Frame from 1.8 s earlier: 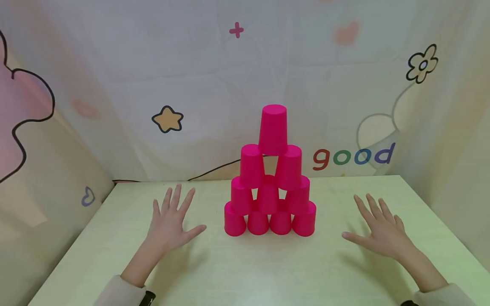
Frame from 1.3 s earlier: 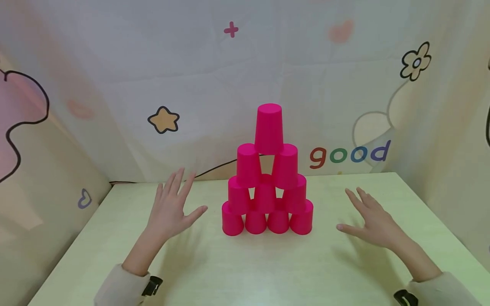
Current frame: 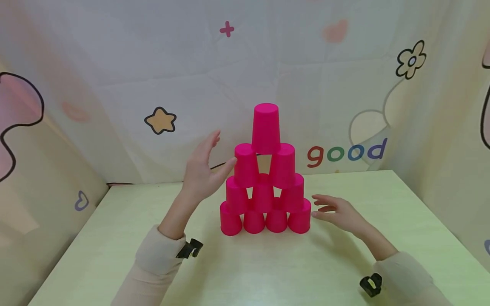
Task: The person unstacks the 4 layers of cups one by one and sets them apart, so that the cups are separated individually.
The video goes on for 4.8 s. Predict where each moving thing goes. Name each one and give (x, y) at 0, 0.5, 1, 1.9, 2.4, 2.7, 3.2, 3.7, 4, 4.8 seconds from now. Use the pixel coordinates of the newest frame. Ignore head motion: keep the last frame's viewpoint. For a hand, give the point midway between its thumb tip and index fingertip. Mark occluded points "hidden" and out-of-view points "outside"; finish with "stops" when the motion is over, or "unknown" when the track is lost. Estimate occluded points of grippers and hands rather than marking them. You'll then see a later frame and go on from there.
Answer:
pink plastic cup: (266, 128) (266, 128) (266, 128) (266, 128) (255, 126) (244, 130) (235, 146) (222, 163) (215, 171) (197, 191)
left hand: (231, 147) (242, 136) (255, 131) (269, 126) (258, 125) (248, 131) (240, 146) (229, 162) (221, 170) (205, 186)

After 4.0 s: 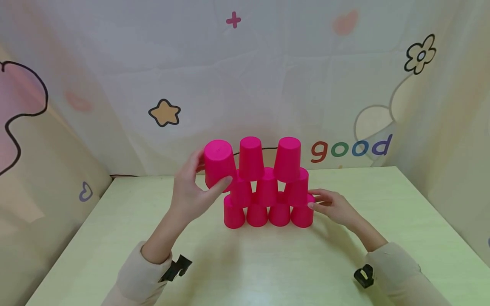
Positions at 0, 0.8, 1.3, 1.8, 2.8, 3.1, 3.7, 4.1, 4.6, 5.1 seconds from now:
pink plastic cup: (220, 165) (202, 184) (191, 191) (186, 194) (177, 198) (176, 200) (175, 201) (172, 204) stops
left hand: (227, 164) (209, 180) (198, 185) (193, 187) (184, 191) (183, 191) (182, 193) (180, 194) (178, 183) (190, 177)

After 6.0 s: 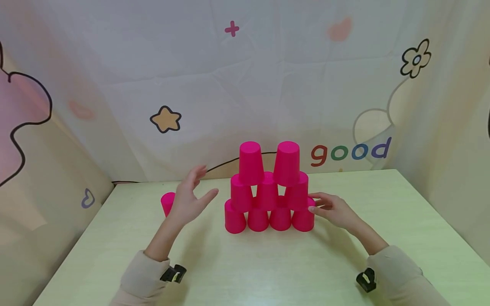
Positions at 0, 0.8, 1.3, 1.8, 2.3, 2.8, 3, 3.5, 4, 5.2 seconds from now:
pink plastic cup: (251, 163) (251, 163) (251, 163) (252, 163) (247, 163) (239, 164) (233, 166) (220, 170) (207, 174) (181, 185)
left hand: (217, 176) (241, 169) (252, 167) (253, 167) (249, 167) (241, 168) (237, 169) (225, 173) (212, 177) (188, 186)

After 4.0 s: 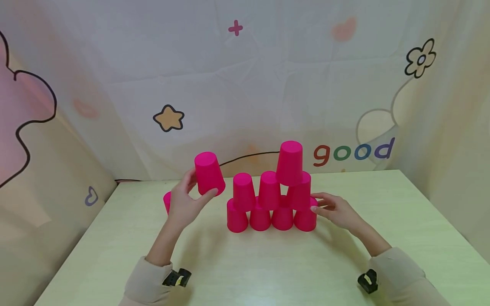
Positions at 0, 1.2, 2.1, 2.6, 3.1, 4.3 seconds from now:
pink plastic cup: (209, 173) (184, 184) (158, 187) (148, 187) (143, 188) (142, 201)
left hand: (215, 176) (190, 185) (168, 187) (158, 186) (152, 188) (151, 199)

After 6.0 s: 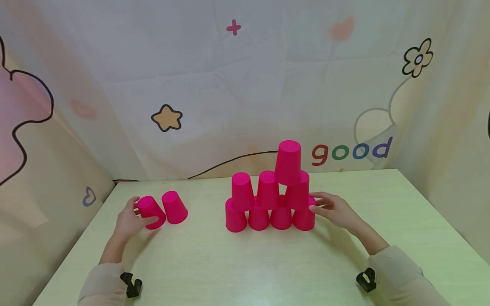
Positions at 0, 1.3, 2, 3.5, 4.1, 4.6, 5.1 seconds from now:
left hand: (158, 203) (182, 185) (206, 180) (262, 167) (280, 161) (288, 158) (290, 157)

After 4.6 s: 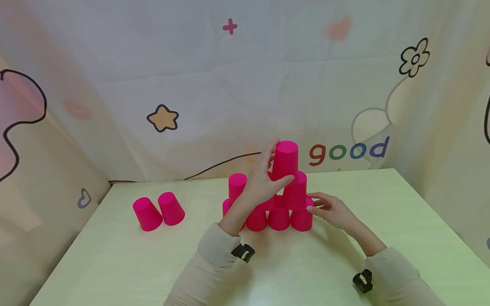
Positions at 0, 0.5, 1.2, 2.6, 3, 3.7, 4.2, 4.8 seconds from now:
pink plastic cup: (286, 162) (286, 162) (281, 166) (232, 168) (216, 169) (200, 178) (195, 186) (193, 193)
left hand: (285, 158) (288, 158) (282, 161) (234, 166) (220, 167) (205, 175) (201, 181) (198, 187)

